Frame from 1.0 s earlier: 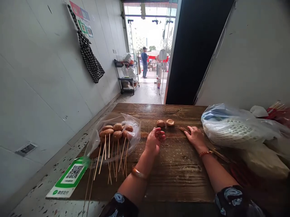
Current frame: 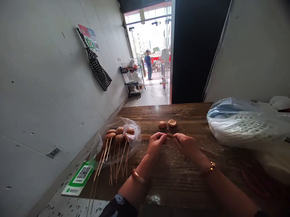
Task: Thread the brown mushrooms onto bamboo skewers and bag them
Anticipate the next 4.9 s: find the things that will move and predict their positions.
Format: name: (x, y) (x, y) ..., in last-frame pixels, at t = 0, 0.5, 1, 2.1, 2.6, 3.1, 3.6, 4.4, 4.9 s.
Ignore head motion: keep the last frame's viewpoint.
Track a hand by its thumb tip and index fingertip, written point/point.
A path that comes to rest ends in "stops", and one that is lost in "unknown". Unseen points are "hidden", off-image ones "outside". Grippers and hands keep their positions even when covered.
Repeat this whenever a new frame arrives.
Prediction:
single bamboo skewer: hidden hidden hidden hidden (183, 130) (177, 131) (171, 132) hidden hidden
single bamboo skewer: hidden hidden hidden hidden (163, 133) (168, 136) (162, 146) hidden hidden
bundle of bamboo skewers: (195, 145) (196, 146) (195, 146) (196, 146) (213, 149) stops
left hand: (168, 134)/(167, 137) (169, 135)/(169, 138) (169, 135)/(168, 139) (170, 136)/(169, 138) (150, 127)/(149, 131) (154, 128)/(153, 131) (157, 129)/(156, 130) (175, 126)/(171, 118) (172, 127)/(173, 124)
right hand: (173, 138)/(174, 141) (174, 138)/(176, 141) (174, 138)/(177, 141) (175, 138)/(177, 141) (187, 135)/(188, 137) (198, 124)/(195, 121) (174, 137)/(170, 139) (182, 130)/(178, 132) (180, 130)/(177, 132)

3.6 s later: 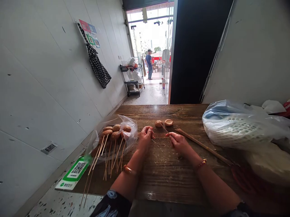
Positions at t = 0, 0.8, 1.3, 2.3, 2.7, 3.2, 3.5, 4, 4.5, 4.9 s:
large brown mushroom: (169, 122) (169, 122) (169, 123) (155, 135) (154, 135) (149, 133) (148, 132) (146, 130) stops
single bamboo skewer: (166, 131) hidden hidden (166, 131) (166, 132) (167, 137) (168, 141) (162, 144) (160, 144) (159, 143)
single bamboo skewer: (157, 143) hidden hidden hidden hidden (164, 138) stops
left hand: (153, 127)/(153, 129) (171, 125)/(168, 117) (168, 126)/(170, 124) (154, 131)/(159, 132) (157, 134)/(157, 131) (153, 132)/(154, 132) unknown
right hand: (169, 136)/(166, 138) (177, 129)/(174, 131) (176, 130)/(173, 131) (171, 137)/(169, 136) (171, 137)/(169, 137) (178, 132)/(176, 131) (170, 138)/(166, 133) (163, 147)/(158, 141) stops

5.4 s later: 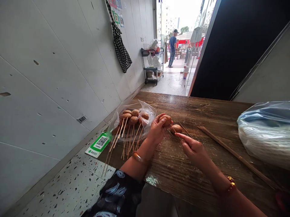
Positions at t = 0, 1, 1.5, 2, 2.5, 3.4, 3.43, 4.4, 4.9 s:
large brown mushroom: (166, 121) (166, 120) (164, 121) (164, 122) (165, 122) (167, 124) (167, 124) (174, 128) (176, 127)
single bamboo skewer: (179, 137) (178, 136) (172, 137) (173, 137) (173, 137) (174, 137) (173, 137) hidden hidden
left hand: (167, 118)/(165, 115) (165, 116)/(166, 115) (161, 117)/(164, 115) (161, 118)/(165, 116) (161, 117)/(165, 116) (169, 120)/(168, 118) (169, 120)/(168, 119) (176, 126)/(176, 123) (179, 127)/(177, 119)
right hand: (182, 142)/(174, 135) (182, 141)/(176, 135) (177, 145)/(172, 139) (178, 145)/(172, 138) (178, 144)/(171, 140) (176, 143)/(172, 141) (176, 143)/(172, 141) (177, 139)/(175, 143) (179, 139)/(179, 146)

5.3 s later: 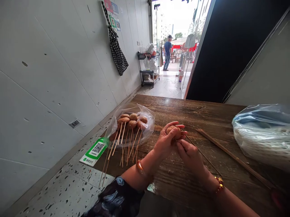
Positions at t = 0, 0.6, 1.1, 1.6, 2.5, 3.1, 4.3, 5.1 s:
large brown mushroom: (174, 132) (169, 129) (173, 132) (172, 131) (168, 129) (165, 128) (166, 127) (168, 129)
single bamboo skewer: hidden (173, 141) (178, 149) (183, 158) (179, 157) (179, 157) (175, 148) (173, 142)
single bamboo skewer: (204, 156) (204, 156) (204, 156) (191, 136) (188, 136) (190, 132) (177, 141) (178, 140)
left hand: (177, 129)/(177, 123) (167, 121)/(170, 122) (172, 124)/(174, 125) (169, 122)/(173, 124) (169, 124)/(169, 123) (168, 123)/(166, 122) (168, 123)/(165, 122) (172, 125)/(171, 123)
right hand: (178, 144)/(176, 148) (175, 146)/(170, 144) (175, 145)/(169, 142) (183, 138)/(179, 140) (192, 138)/(193, 140) (193, 136)/(188, 134) (179, 144)/(173, 143) (180, 145)/(177, 150)

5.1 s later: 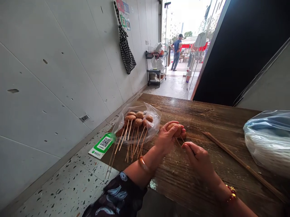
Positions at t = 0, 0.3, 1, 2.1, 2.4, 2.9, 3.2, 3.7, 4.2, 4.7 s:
large brown mushroom: (174, 129) (175, 130) (180, 134) (173, 130) (178, 133) (178, 134) (179, 133) (200, 123) (197, 126) (186, 133)
small brown mushroom: (183, 135) (183, 135) (183, 135) (183, 135) (183, 135) (183, 135) (183, 135) (183, 135) (185, 134) (173, 122)
single bamboo skewer: (179, 143) (178, 144) hidden (178, 145) (181, 148) (181, 148) (185, 162) (200, 136) (198, 140) (191, 147)
single bamboo skewer: (184, 141) (184, 141) hidden (181, 140) (184, 143) (184, 144) (185, 145) (205, 135) (203, 138) (194, 144)
left hand: (179, 126)/(178, 123) (181, 128)/(179, 125) (186, 132)/(185, 129) (176, 125)/(176, 125) (180, 128)/(179, 127) (181, 128)/(179, 128) (180, 126)/(180, 127) (179, 126)/(179, 122) (187, 139)/(186, 132) (173, 124)/(171, 117)
right hand: (185, 146)/(182, 150) (186, 146)/(183, 150) (187, 145)/(187, 152) (185, 146)/(180, 144) (185, 144)/(180, 144) (184, 144)/(180, 144) (182, 144)/(180, 147) (200, 135)/(196, 135) (198, 137)/(196, 142) (189, 142)/(191, 151)

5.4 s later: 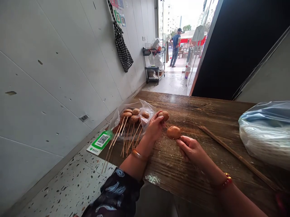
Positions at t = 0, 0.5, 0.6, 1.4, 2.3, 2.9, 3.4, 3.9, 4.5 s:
large brown mushroom: (174, 132) (173, 133) (173, 133) (170, 135) (171, 134) (171, 134) (171, 132) (167, 130) (169, 130)
small brown mushroom: (164, 116) (164, 116) (164, 116) (161, 119) (166, 122) (167, 123) (166, 122) (163, 121) (164, 120)
single bamboo skewer: hidden hidden hidden (166, 128) hidden hidden hidden (180, 158) (174, 142)
single bamboo skewer: hidden hidden hidden (168, 127) hidden hidden hidden (186, 162) (177, 140)
left hand: (164, 117)/(163, 112) (163, 114)/(162, 110) (163, 114)/(162, 110) (158, 113)/(162, 114) (163, 115)/(166, 117) (166, 117)/(168, 118) (163, 115)/(168, 115) (159, 114)/(165, 115) (165, 116)/(165, 116)
right hand: (176, 140)/(179, 147) (175, 141)/(178, 148) (175, 141)/(178, 148) (171, 142)/(176, 149) (173, 140)/(177, 149) (173, 139)/(177, 148) (173, 139)/(176, 146) (172, 143)/(173, 150) (173, 142)/(173, 147)

